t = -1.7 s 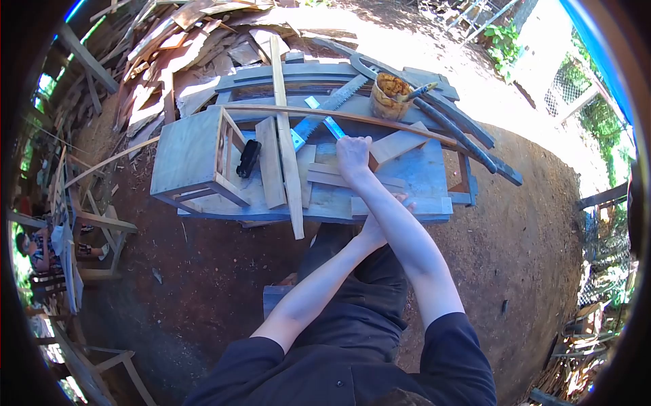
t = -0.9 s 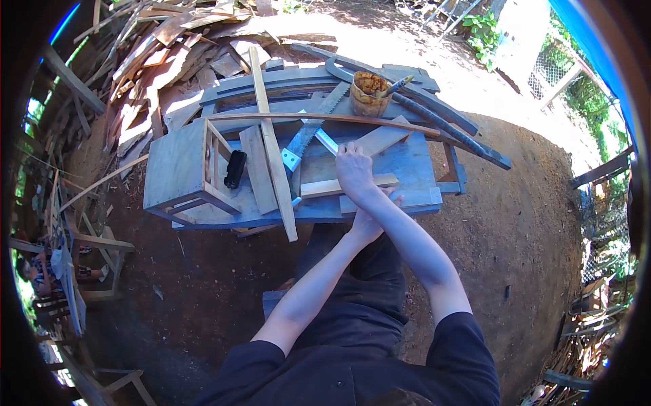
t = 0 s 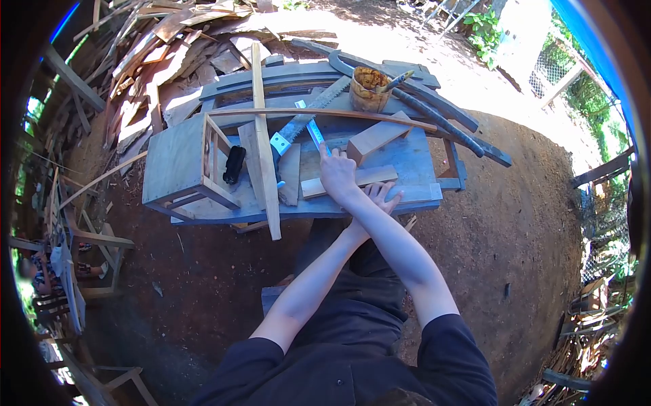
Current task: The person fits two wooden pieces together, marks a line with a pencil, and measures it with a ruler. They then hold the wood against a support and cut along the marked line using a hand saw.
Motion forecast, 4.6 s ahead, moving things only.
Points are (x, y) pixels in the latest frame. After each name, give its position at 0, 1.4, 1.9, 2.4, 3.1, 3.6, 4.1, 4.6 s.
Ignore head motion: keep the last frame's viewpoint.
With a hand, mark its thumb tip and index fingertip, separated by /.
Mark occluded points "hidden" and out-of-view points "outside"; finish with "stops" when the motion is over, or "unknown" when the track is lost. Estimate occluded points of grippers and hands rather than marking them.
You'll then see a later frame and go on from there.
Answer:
steel ruler: (318, 140) (432, 187) (432, 192) (433, 203) (432, 193) (435, 232) (454, 204) (485, 208)
right hand: (328, 165)/(325, 143) (435, 225)/(441, 199) (435, 233)/(442, 206) (437, 248)/(443, 220) (436, 236)/(443, 210) (434, 274)/(445, 248) (441, 243)/(451, 232) (477, 234)/(475, 214)

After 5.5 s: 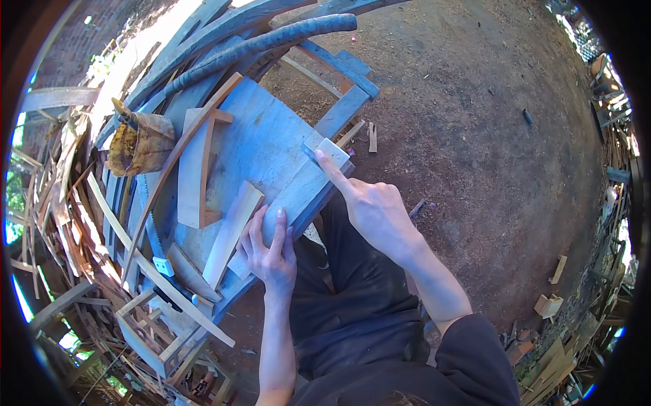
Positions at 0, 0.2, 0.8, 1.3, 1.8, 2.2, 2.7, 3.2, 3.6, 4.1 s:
steel ruler: (331, 171) (331, 174) (380, 216) (430, 221) (428, 225) (341, 178) (333, 167) (330, 166) (327, 165) (340, 168)
wooden plank with angled end: (285, 208) (285, 211) (283, 212) (258, 209) (231, 229) (224, 243) (223, 245) (268, 230) (277, 213) (277, 210)
left hand: (286, 227)/(282, 210) (286, 228)/(283, 210) (288, 228)/(284, 209) (267, 234)/(260, 215) (244, 239)/(236, 225) (313, 207)/(301, 185) (259, 199)/(241, 181) (315, 197)/(303, 172) (315, 196)/(305, 170) (325, 214)/(329, 184)
right hand: (353, 194)/(326, 150) (358, 201)/(328, 155) (387, 225)/(359, 179) (427, 222)/(428, 199) (428, 209)/(427, 184) (354, 192)/(342, 153) (352, 188)/(335, 146) (351, 188)/(335, 149) (348, 191)/(333, 151) (348, 191)/(344, 145)

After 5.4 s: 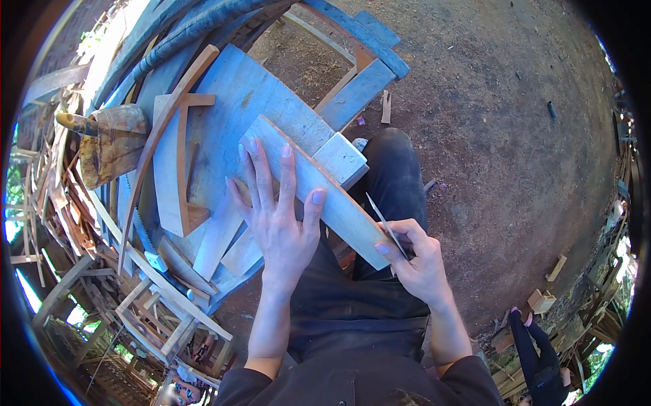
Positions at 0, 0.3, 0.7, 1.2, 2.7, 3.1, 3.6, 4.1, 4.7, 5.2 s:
steel ruler: (390, 230) (389, 231) (388, 232) (419, 208) (360, 203) (371, 209) (375, 214) (377, 221) (450, 205) (413, 179)
right hand: (378, 244)/(383, 227) (377, 246)/(382, 229) (377, 245)/(382, 231) (411, 227)/(416, 204) (381, 232)/(349, 173) (390, 241)/(363, 187) (380, 230)/(359, 173) (382, 238)/(362, 188) (444, 215)/(455, 179) (409, 188)/(417, 150)

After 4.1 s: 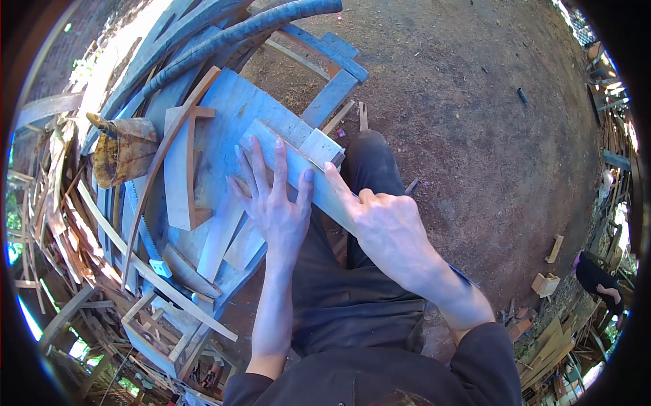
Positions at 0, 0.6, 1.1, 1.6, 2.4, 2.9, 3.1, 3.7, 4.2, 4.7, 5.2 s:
steel ruler: (356, 196) (414, 171) (380, 156) (414, 186) (220, 235) (236, 241) (237, 211) (253, 196) (247, 195) stops
long flat wooden plank: (281, 202) (281, 202) (281, 202) (281, 202) (281, 202) (281, 202) (281, 202) (285, 209) (305, 219) (307, 212) (297, 184)
wooden plank with angled end: (312, 184) (311, 183) (311, 183) (313, 218) (190, 254) stops
right hand: (362, 209)/(338, 167) (410, 180)/(415, 151) (378, 164)/(380, 133) (422, 139)/(437, 108) (258, 180)/(254, 137) (389, 174)/(380, 163) (363, 156)/(360, 144) (345, 185)/(349, 163) (409, 212)/(411, 187) (410, 179)/(410, 157) (352, 61)/(367, 46)

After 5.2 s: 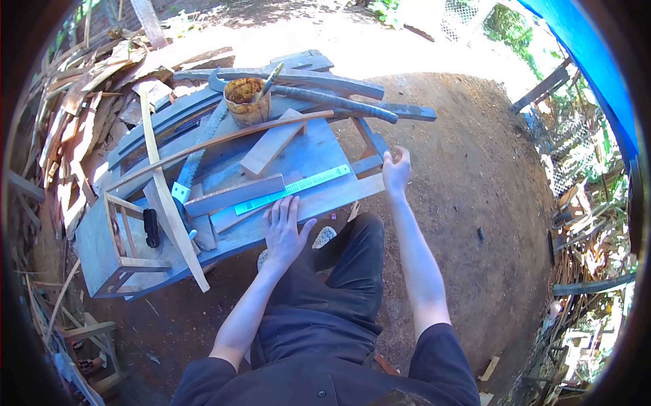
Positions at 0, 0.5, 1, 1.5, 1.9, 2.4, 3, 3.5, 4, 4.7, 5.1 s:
long flat wooden plank: (328, 200) (317, 205) (324, 205) (308, 199) (316, 191) stops
hand saw with black handle: (194, 160) (194, 160) (194, 160) (194, 160) (194, 160) (193, 161) (180, 175) (190, 197) (232, 211) (240, 201) (379, 192)
thin brown curved wood strip: (214, 142) (214, 142) (214, 142) (214, 142) (214, 142) (214, 142) (214, 142) (221, 161) (236, 167) (218, 155) (241, 182)
pale curved wooden slat: (163, 193) (163, 193) (163, 193) (163, 193) (155, 184) (147, 187) (137, 195) (147, 192) stops
left hand: (310, 219)/(295, 198) (310, 221)/(295, 200) (311, 221)/(296, 200) (290, 226)/(272, 205) (199, 257)/(181, 240) (183, 262)/(172, 254) (171, 261)/(163, 251) (160, 223)/(165, 208) (184, 157)/(190, 156) (147, 171)/(144, 171) (268, 216)/(261, 215)
right hand: (387, 151)/(396, 148) (337, 84)/(343, 80) (309, 92)/(315, 82) (333, 119)/(347, 97) (203, 219)/(201, 213) (175, 230)/(183, 201) (177, 257)/(174, 223) (228, 267)/(210, 230) (302, 275)/(274, 237) (311, 304)/(290, 259) (343, 268)/(359, 249)

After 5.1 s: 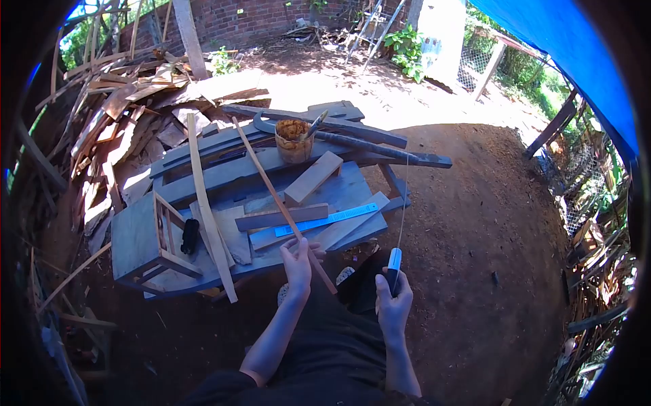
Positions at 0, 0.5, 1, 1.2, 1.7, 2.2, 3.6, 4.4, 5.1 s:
long flat wooden plank: (349, 221) (349, 221) (349, 221) (349, 221) (349, 221) (349, 221) (354, 220) (355, 222) (411, 217)
hand saw with black handle: (402, 223) (480, 270) (426, 256) (409, 265) (426, 281) (471, 263) (449, 250) (451, 262) (453, 265)
thin brown curved wood strip: (282, 208) (232, 187) (247, 170) stops
left hand: (305, 239)/(298, 238) (252, 241)/(237, 230) (343, 291)/(335, 270) (355, 307)/(352, 289) (351, 301)/(343, 282) (359, 308)/(353, 283) (355, 231)/(345, 215) (351, 236)/(353, 214) (407, 226)/(417, 212)
right hand: (370, 284)/(383, 270) (448, 292)/(446, 302) (401, 301)/(413, 305) (392, 304)/(402, 305) (404, 315)/(412, 319) (448, 297)/(453, 302) (438, 280)/(429, 285) (440, 295)/(430, 300) (443, 297)/(431, 301)

